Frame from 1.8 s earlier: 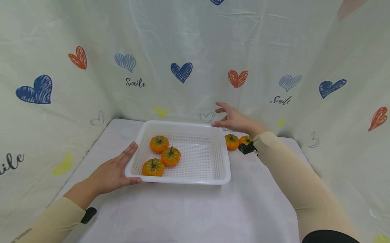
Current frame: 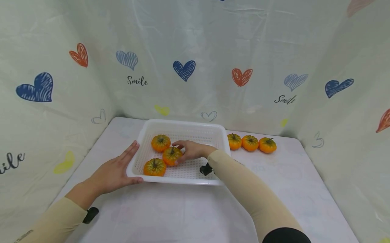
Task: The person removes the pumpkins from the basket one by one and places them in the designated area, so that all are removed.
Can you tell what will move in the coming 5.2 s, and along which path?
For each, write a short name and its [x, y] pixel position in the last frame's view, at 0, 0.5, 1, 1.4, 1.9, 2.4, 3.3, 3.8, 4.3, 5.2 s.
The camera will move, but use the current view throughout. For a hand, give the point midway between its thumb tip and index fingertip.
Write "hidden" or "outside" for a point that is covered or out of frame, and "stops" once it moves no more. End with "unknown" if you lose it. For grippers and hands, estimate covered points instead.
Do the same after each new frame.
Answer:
small orange pumpkin: [172, 157] [172, 157] [172, 157] [173, 157] [173, 158] [173, 154] [234, 126] [244, 147] [240, 157] [238, 158]
right hand: [171, 155] [171, 156] [171, 157] [170, 157] [170, 159] [170, 155] [233, 126] [242, 147] [238, 157] [237, 158]

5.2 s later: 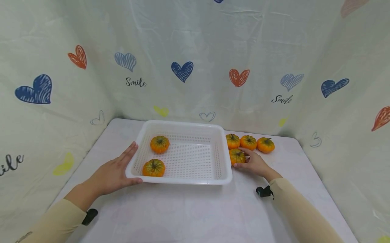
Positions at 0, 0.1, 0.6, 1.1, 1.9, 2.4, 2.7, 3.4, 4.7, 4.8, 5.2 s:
right hand: [235, 157] [235, 158] [235, 157] [236, 157] [244, 153] [237, 130] [213, 124] [163, 147] [152, 169] stops

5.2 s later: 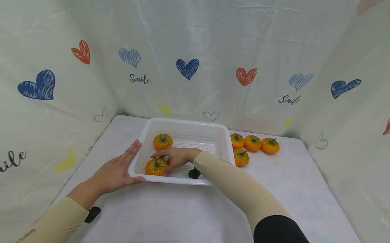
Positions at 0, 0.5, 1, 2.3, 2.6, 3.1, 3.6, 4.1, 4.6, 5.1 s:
small orange pumpkin: [157, 167] [157, 167] [156, 167] [206, 132] [225, 131] [249, 133] [262, 139] [263, 149] [261, 156] [259, 158]
right hand: [154, 169] [154, 170] [154, 168] [205, 132] [224, 132] [248, 134] [262, 140] [263, 150] [262, 156] [259, 159]

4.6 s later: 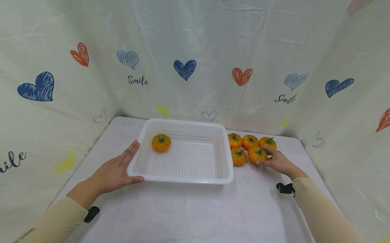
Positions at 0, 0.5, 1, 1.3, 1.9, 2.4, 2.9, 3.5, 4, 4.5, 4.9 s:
right hand: [259, 156] [256, 158] [255, 158] [255, 159] [258, 159] [267, 149] [244, 127] [191, 127] [170, 138] [165, 144] [164, 144]

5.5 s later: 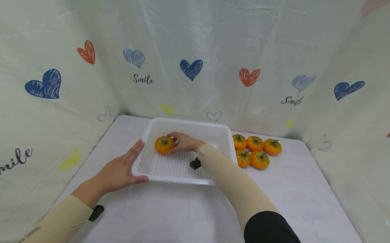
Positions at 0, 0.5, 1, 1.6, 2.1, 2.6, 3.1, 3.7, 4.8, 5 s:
small orange pumpkin: [165, 145] [164, 147] [163, 147] [169, 140] [183, 131] [217, 129] [244, 139] [256, 146] [278, 154] [280, 156]
right hand: [164, 145] [161, 147] [160, 147] [164, 141] [180, 132] [214, 130] [241, 140] [255, 146] [277, 155] [279, 156]

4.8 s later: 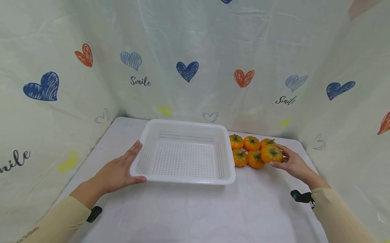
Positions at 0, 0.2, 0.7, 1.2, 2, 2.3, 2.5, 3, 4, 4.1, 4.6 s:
small orange pumpkin: [272, 154] [274, 155] [276, 158] [277, 159] [277, 160] [277, 161] [275, 161] [274, 161] [274, 161] [274, 161] hidden
right hand: [272, 154] [274, 155] [276, 157] [276, 159] [277, 162] stops

